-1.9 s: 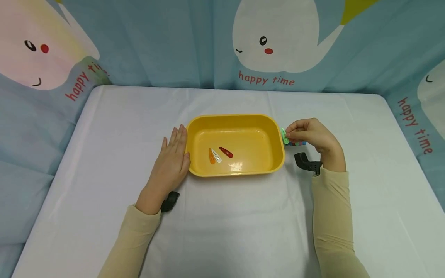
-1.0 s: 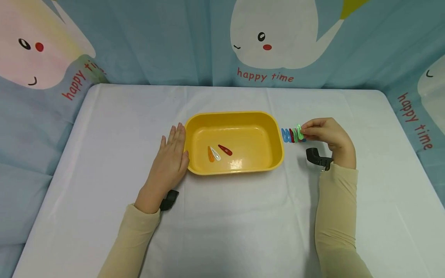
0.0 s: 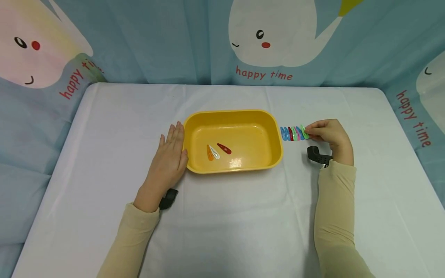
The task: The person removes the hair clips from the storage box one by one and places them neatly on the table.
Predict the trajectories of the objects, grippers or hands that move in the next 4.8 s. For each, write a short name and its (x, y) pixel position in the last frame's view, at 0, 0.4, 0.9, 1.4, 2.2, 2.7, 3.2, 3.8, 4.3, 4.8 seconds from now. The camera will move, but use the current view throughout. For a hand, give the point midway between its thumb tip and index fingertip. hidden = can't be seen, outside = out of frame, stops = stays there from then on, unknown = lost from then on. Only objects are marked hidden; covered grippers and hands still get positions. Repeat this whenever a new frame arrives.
right hand: (302, 130) (301, 130) (301, 131) (302, 131) (303, 131) (303, 128) (301, 124) (294, 123) (283, 125) (271, 130)

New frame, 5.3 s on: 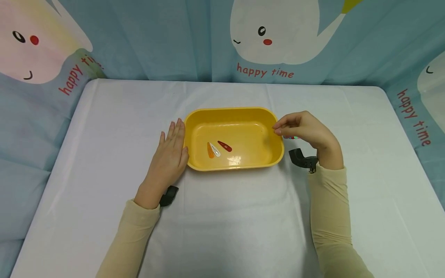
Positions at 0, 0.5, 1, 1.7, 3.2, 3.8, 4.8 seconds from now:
red hair clip: (225, 146) (225, 146) (225, 146) (225, 146) (224, 142) (226, 141) (240, 132)
right hand: (272, 131) (264, 130) (245, 131) (226, 139) (221, 143) (221, 140) (238, 132)

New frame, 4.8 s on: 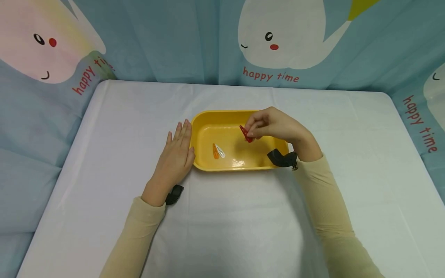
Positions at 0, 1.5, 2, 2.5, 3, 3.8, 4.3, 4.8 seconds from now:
red hair clip: (245, 134) (279, 127) (287, 124) (295, 122) (301, 121) (303, 122) (307, 122) (311, 125)
right hand: (244, 134) (278, 128) (286, 125) (294, 123) (299, 122) (301, 122) (305, 122) (310, 124)

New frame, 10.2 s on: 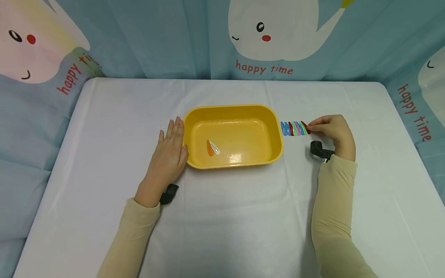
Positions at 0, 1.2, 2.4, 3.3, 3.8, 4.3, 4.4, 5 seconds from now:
right hand: (305, 126) (295, 116) (252, 126) (221, 135) (210, 139) (209, 142) (209, 143) (208, 146)

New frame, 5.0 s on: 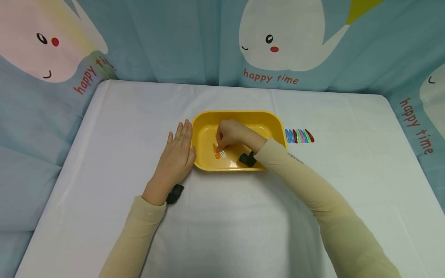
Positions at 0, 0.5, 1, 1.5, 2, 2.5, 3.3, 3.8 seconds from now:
white hair clip: (222, 152) (227, 147) (233, 146) (234, 146) (236, 144) (245, 142) (261, 141) (270, 137)
orange hair clip: (216, 151) (221, 148) (224, 147) stops
right hand: (215, 149) (219, 147) (224, 145) (227, 144) (231, 141) (241, 139) (260, 138) (269, 135)

